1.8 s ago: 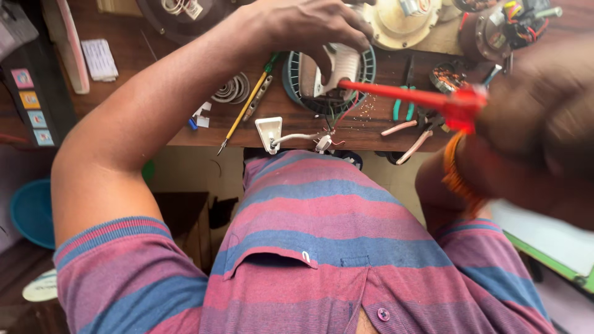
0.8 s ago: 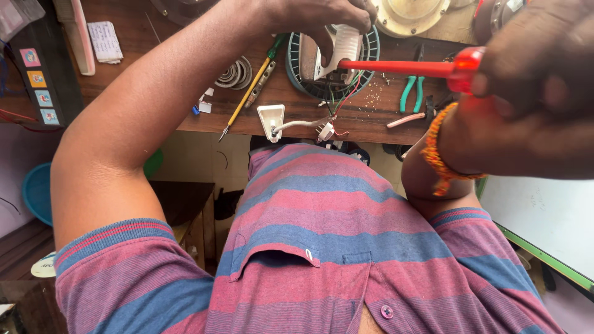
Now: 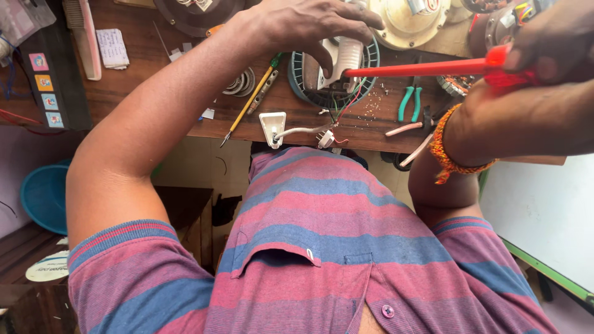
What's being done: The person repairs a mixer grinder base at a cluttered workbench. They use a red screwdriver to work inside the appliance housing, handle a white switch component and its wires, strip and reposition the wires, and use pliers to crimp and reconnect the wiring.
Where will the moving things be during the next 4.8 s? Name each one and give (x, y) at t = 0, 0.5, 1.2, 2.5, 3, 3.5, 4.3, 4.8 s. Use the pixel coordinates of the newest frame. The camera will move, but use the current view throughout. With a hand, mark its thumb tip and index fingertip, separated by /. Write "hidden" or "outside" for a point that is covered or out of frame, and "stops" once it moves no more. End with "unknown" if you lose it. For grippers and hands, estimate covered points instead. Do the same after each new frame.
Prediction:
long red screwdriver: (444, 68) (510, 100) (453, 162) (366, 127) (356, 127) (363, 150) (344, 157) (344, 152)
white switch component with cover and wires: (303, 132) (303, 132) (306, 131) (330, 145) (327, 144) (332, 147) (321, 152) (315, 153)
left hand: (325, 70)/(371, 43) (327, 97)/(341, 49) (337, 138)/(327, 137) (331, 119)/(329, 109) (329, 109)/(331, 102) (328, 118)/(332, 116) (316, 130)/(320, 120) (305, 130)/(313, 125)
right hand: (522, 103)/(511, 96) (561, 164)/(562, 150) (538, 156)/(519, 163) (343, 117)/(356, 115) (337, 113)/(339, 109) (386, 120)/(379, 126) (342, 118)/(340, 114) (340, 125)/(347, 119)

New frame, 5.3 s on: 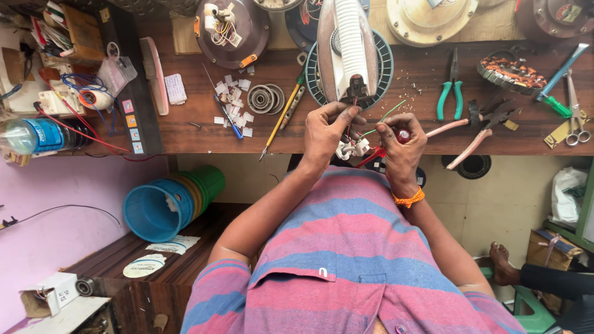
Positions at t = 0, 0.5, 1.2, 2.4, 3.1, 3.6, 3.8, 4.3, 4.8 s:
long red screwdriver: (381, 150) (380, 151) (382, 147) (385, 146) (389, 147) (390, 150) (391, 150) (478, 180) (528, 145)
white switch component with cover and wires: (354, 148) (357, 146) (358, 141) (362, 143) (365, 143) (366, 144) (366, 144) (369, 141) (371, 142)
left hand: (353, 109)/(359, 110) (358, 117)/(355, 109) (359, 97)/(356, 106) (362, 106)/(358, 105) (365, 102)/(360, 108) (365, 105)/(361, 107) (366, 103)/(360, 102) (372, 98)/(366, 97) (376, 98)/(370, 94)
right hand: (377, 125)/(387, 124) (375, 125)/(387, 124) (375, 124)/(386, 124) (384, 126)/(395, 126) (388, 128)/(400, 128) (388, 130)/(400, 131) (390, 131)/(401, 132) outside outside

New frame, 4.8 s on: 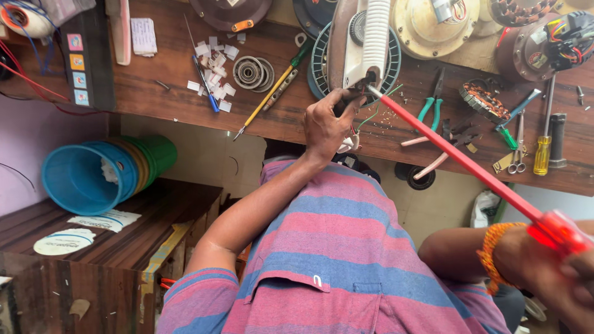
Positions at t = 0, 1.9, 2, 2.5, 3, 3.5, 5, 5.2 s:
long red screwdriver: (478, 171) hidden (494, 180) (402, 130) (384, 109) (374, 103) stops
small green screwdriver: (509, 137) (509, 137) (509, 137) (509, 137) (509, 137) (495, 133) (362, 123) (364, 125)
white switch component with cover and wires: (348, 143) (348, 147) (348, 147) (338, 146) (334, 143) (329, 141) stops
left hand: (362, 100)/(356, 96) (356, 109)/(351, 102) (353, 112)/(349, 105) (324, 131)/(323, 128) (308, 123)/(308, 120) (313, 119)/(320, 119) (329, 118)/(328, 117) (332, 119)/(332, 116)

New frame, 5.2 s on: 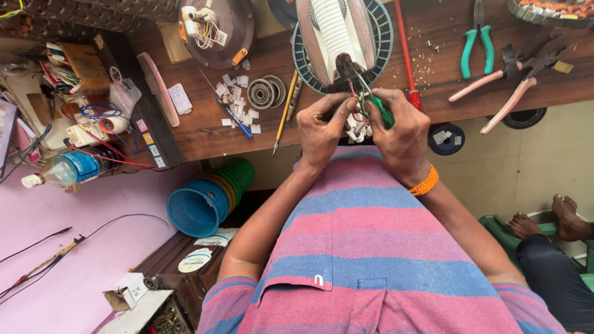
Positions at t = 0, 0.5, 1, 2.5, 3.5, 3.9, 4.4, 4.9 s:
small green screwdriver: (376, 102) (373, 101) (372, 101) (398, 109) (385, 105) stops
left hand: (352, 101)/(354, 98) (350, 102)/(352, 101) (354, 101)/(356, 101) (352, 113)/(351, 104) (347, 91)/(316, 45) (343, 87)/(327, 52) (351, 89)/(327, 52) (352, 87)/(326, 52)
right hand: (367, 105)/(376, 93) (368, 104)/(375, 88) (370, 103)/(374, 85) (366, 109)/(370, 95) (353, 100)/(356, 106) stops

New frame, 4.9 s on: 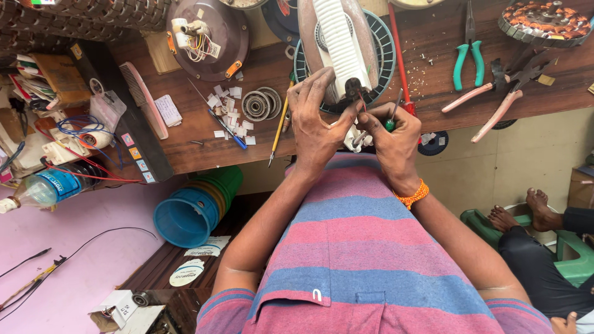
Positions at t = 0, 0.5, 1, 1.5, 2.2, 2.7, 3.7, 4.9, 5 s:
small green screwdriver: (392, 119) (386, 120) (379, 116) (385, 114) (382, 114) (383, 111) (383, 113) (385, 108) (385, 107)
left hand: (358, 104)/(332, 71) (356, 104)/(331, 71) (356, 104)/(331, 71) (357, 99)/(332, 70) (356, 93)/(334, 68) (359, 91)/(338, 70) (355, 93)/(337, 72) (349, 96)/(335, 70) (348, 96)/(336, 70)
right hand: (361, 116)/(363, 119) (357, 116)/(358, 121) (354, 110)/(355, 120) (363, 104)/(359, 112) (361, 101)/(360, 111) (363, 98)/(360, 110) (362, 98)/(370, 104) (360, 92)/(368, 101) (361, 91)/(369, 101)

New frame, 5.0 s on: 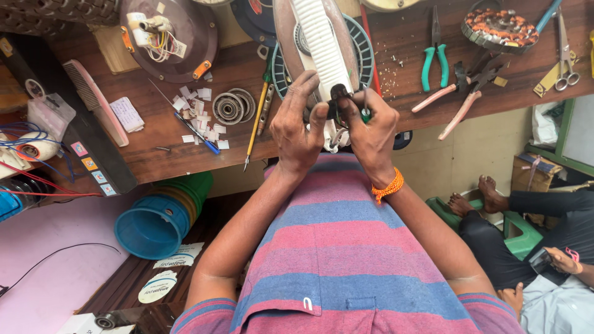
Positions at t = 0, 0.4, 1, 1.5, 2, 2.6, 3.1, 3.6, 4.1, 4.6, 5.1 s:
small green screwdriver: (365, 112) (363, 114) (366, 116) (365, 109) (366, 109) (368, 104) (371, 105) (423, 90) (438, 86) (390, 30) (390, 30)
left hand: (331, 104)/(316, 76) (328, 108)/(315, 76) (332, 110)/(316, 78) (334, 101)/(315, 80) (334, 100)/(318, 80) (347, 88)/(314, 69) (348, 85)/(315, 48) (349, 79)/(313, 52) (346, 76)/(309, 47) (344, 74)/(300, 37) (341, 77)/(304, 46)
right hand: (341, 98)/(348, 106) (343, 100)/(347, 109) (342, 101)/(348, 111) (339, 99)/(344, 107) (339, 95)/(361, 100) (341, 96)/(371, 86) (347, 98)/(369, 78) (401, 68)/(407, 65) (440, 64)/(446, 54) (390, 122)/(395, 108) (346, 95)/(344, 98)

